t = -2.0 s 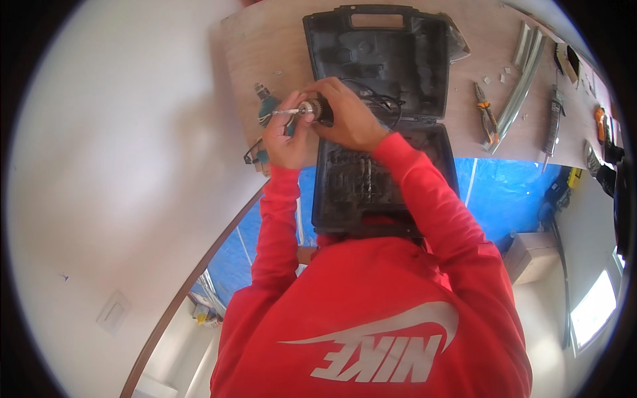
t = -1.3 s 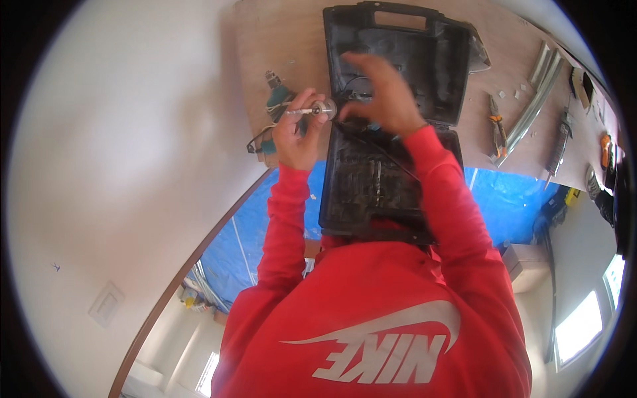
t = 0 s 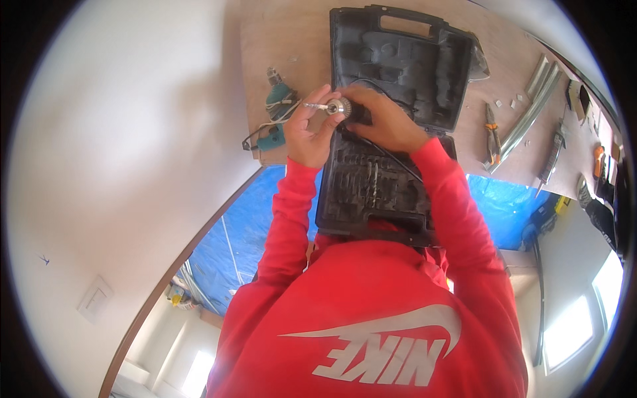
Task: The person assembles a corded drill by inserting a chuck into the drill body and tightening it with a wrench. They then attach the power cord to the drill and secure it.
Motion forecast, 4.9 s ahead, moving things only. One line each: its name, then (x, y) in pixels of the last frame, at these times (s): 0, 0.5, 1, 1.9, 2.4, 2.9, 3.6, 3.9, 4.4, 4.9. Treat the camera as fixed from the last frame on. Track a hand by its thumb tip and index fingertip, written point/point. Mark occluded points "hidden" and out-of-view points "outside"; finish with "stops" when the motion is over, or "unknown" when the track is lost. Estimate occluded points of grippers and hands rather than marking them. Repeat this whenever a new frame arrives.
silver drill bit: (316, 105) (322, 104) (353, 105) (359, 95) (352, 102) (354, 101) (347, 102) (339, 102) (336, 106) (325, 112)
left hand: (342, 112)/(327, 86) (347, 114)/(333, 87) (362, 115)/(356, 92) (363, 112)/(355, 90) (357, 111)/(351, 89) (364, 119)/(349, 87) (380, 101)/(343, 93) (364, 113)/(338, 101) (340, 105)/(341, 100) (356, 121)/(338, 100)
right hand: (353, 122)/(346, 84) (338, 124)/(330, 99) (350, 122)/(344, 102) (349, 112)/(352, 95) (346, 115)/(351, 104) (348, 117)/(355, 95) (340, 108)/(349, 97) stops

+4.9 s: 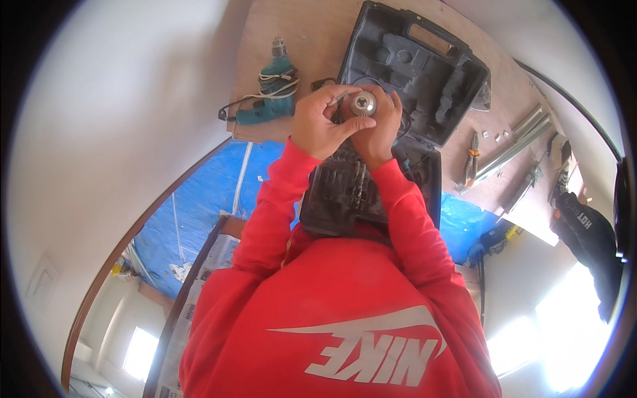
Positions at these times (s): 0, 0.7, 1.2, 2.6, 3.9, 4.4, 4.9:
silver drill bit: (337, 99) (334, 103) (332, 103) (340, 100) (324, 79) (332, 84) (337, 99)
left hand: (369, 119)/(355, 91) (364, 115)/(357, 89) (362, 116)/(353, 90) (370, 113)/(361, 89) (334, 83)/(344, 81) (347, 85)/(353, 85) (349, 94)/(357, 91)
right hand: (344, 103)/(356, 91) (372, 116)/(380, 82) (398, 102)/(393, 73) (359, 125)/(385, 83) (347, 115)/(357, 90) stops

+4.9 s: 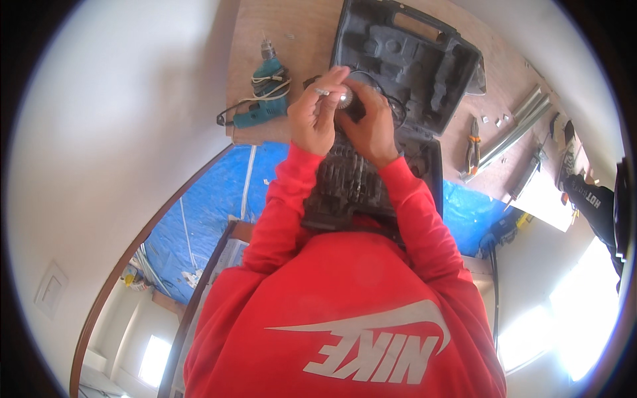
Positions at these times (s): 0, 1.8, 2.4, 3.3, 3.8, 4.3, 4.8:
silver drill bit: (323, 93) (310, 98) (312, 94) (311, 95) (313, 97) stops
left hand: (334, 87)/(342, 83) (323, 96)/(331, 88) (324, 93)/(333, 87) (323, 93)/(331, 87) (324, 95)/(333, 88) stops
right hand: (337, 111)/(341, 83) (334, 119)/(337, 84) (340, 116)/(344, 80) (352, 108)/(360, 71) (338, 116)/(350, 78) (335, 120)/(358, 61) (342, 116)/(359, 57)

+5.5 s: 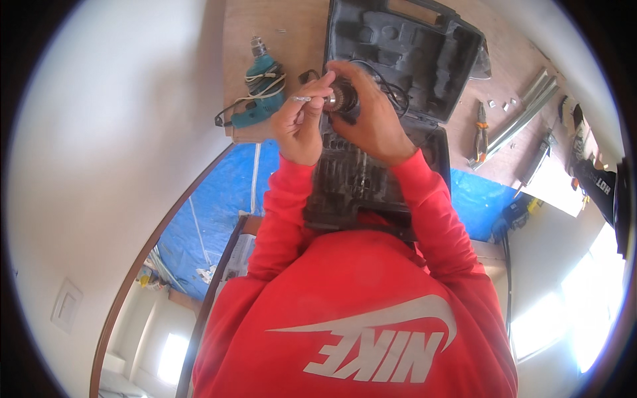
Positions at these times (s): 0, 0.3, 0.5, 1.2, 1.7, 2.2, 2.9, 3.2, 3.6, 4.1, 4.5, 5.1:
teal corded drill with black collar: (345, 99) (343, 98) (347, 100) (337, 104) (339, 102) (340, 102) (388, 73) (387, 67) (387, 71) (351, 92) (347, 93) (355, 101)
silver drill bit: (306, 99) (307, 101) (307, 105) (298, 104) (298, 107) (305, 104) (407, 45) (409, 43) (394, 59) (347, 91) (328, 93) (342, 104)
left hand: (321, 97)/(330, 88) (320, 100)/(329, 90) (320, 101)/(329, 92) (307, 105)/(314, 78) (305, 106)/(312, 82) (333, 106)/(322, 78) (397, 72)/(389, 39) (399, 73)/(390, 40) (411, 81)/(413, 33) (366, 94)/(353, 50) (376, 125)/(376, 86) (394, 80)/(383, 71)
right hand: (328, 123)/(333, 70) (331, 116)/(334, 68) (337, 117)/(336, 74) (327, 115)/(323, 81) (332, 118)/(329, 82) (336, 115)/(327, 83) (381, 78)/(383, 49) (372, 75)/(377, 54) (362, 86)/(361, 70) (338, 105)/(339, 88) (338, 111)/(333, 90) (344, 105)/(346, 96)

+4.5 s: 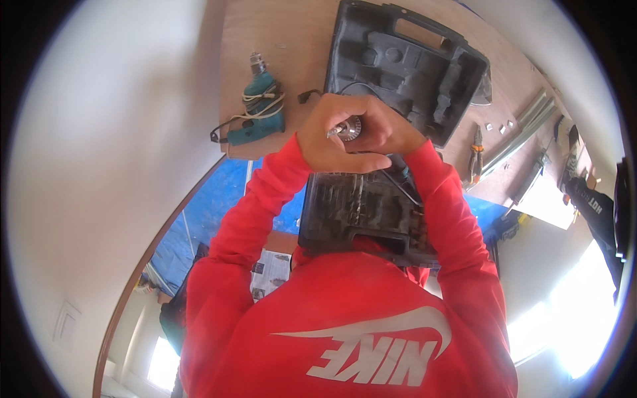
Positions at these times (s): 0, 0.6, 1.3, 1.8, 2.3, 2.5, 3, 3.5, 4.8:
teal corded drill with black collar: (351, 128) (358, 137) (366, 135) (363, 146) (340, 153) (333, 161) (373, 147) (369, 130) (372, 146)
silver drill bit: (333, 132) (346, 142) (324, 130) (285, 160) (235, 185) (207, 215) (274, 138) (328, 94) (303, 111)
small metal chuck key: hidden hidden hidden hidden hidden hidden (457, 152) (386, 128) (458, 217)
left hand: (380, 170)/(382, 127) (400, 119)/(390, 108) (375, 114)/(364, 103) (317, 139)/(323, 133) (267, 134)/(275, 153) (238, 150)/(251, 171) (326, 96)/(328, 118) (354, 92)/(363, 82) (339, 96)/(345, 108)
right hand: (340, 143)/(335, 121) (346, 137)/(348, 127) (359, 140)/(364, 110) (413, 147)/(415, 141) (428, 191)/(438, 189) (443, 151)/(439, 145) (463, 146)/(459, 145) (400, 130)/(402, 120) (458, 223)/(477, 213)

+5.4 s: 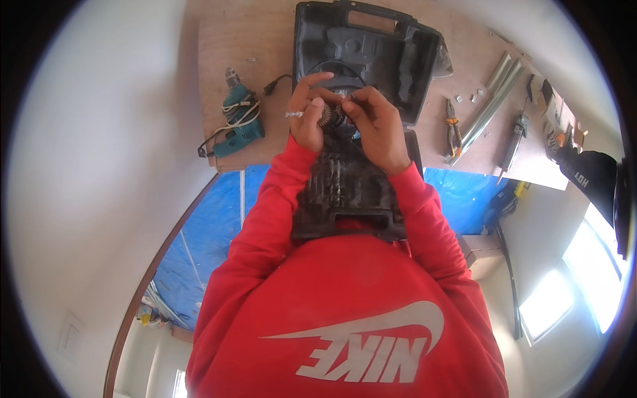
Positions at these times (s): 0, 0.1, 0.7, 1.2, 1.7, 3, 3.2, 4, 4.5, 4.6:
teal corded drill with black collar: (336, 119) (331, 119) (350, 117) (351, 111) (351, 110) (309, 115) (310, 113) (332, 131) (343, 143) (343, 142)
silver drill bit: (295, 114) (289, 109) (321, 88) (325, 81) (326, 76) hidden hidden hidden hidden hidden
small metal chuck key: (346, 99) (339, 101) (354, 89) (354, 83) (354, 83) hidden hidden hidden hidden hidden
left hand: (315, 94)/(330, 80) (308, 90)/(328, 76) (308, 94)/(343, 65) (309, 67)/(341, 70) (326, 70)/(344, 78) (295, 87)/(306, 90) (289, 86)/(299, 89) (296, 117)/(311, 105) (312, 132)/(322, 111) (310, 129)/(324, 111)
right hand: (343, 107)/(347, 103) (340, 111)/(345, 105) (354, 89)/(358, 87) (352, 83)/(356, 82) (360, 88)/(355, 84) (329, 114)/(327, 104) (326, 114)/(327, 104) (329, 98)/(332, 105) (324, 110)/(332, 108) (324, 111)/(332, 107)

